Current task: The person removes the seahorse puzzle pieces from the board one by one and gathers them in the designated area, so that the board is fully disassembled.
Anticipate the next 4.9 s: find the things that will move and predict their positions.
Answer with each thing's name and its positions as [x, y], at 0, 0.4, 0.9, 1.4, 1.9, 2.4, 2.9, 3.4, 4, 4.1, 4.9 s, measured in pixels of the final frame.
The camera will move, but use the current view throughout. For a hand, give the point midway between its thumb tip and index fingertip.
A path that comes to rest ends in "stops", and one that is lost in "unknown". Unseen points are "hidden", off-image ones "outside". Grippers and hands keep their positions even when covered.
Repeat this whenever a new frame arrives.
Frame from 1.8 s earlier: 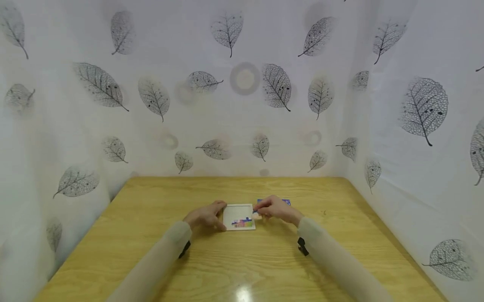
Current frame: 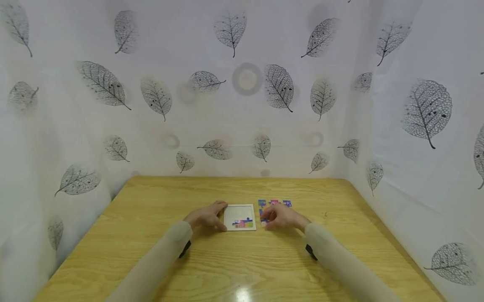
right hand: [262, 224] [263, 224] [262, 223] [257, 222] [244, 223] [239, 223] [239, 225] [238, 226] [239, 225] [238, 225] [238, 217]

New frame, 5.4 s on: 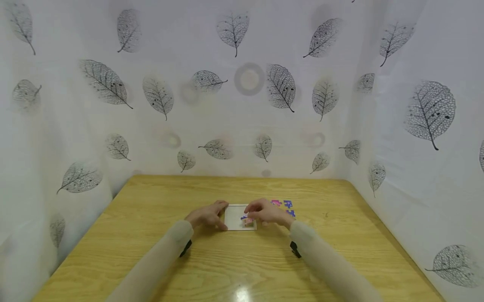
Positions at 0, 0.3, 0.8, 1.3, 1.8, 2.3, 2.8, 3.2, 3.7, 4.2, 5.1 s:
pink and blue edge puzzle piece: [247, 220] [251, 219] [261, 218] [273, 221] [278, 224] stops
right hand: [246, 215] [252, 215] [262, 217] [274, 220] [279, 224] [280, 223] [279, 224] [278, 226] [278, 226] [276, 223] [252, 221]

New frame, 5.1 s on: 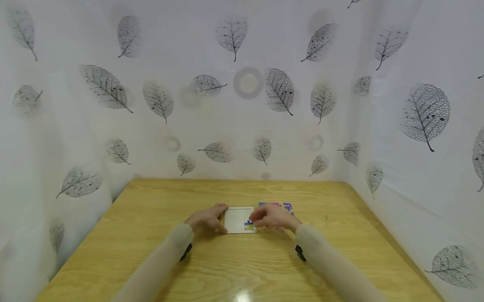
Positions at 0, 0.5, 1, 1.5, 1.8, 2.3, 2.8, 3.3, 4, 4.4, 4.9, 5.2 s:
green and blue corner puzzle piece: [249, 225] [249, 225] [249, 225] [248, 225] [248, 225] [249, 224] [251, 224] [258, 225] [276, 222] [284, 221] [292, 224] [293, 225]
right hand: [252, 223] [248, 225] [246, 228] [246, 228] [246, 228] [245, 224] [249, 222] [257, 223] [275, 217] [283, 218] [291, 222] [292, 222]

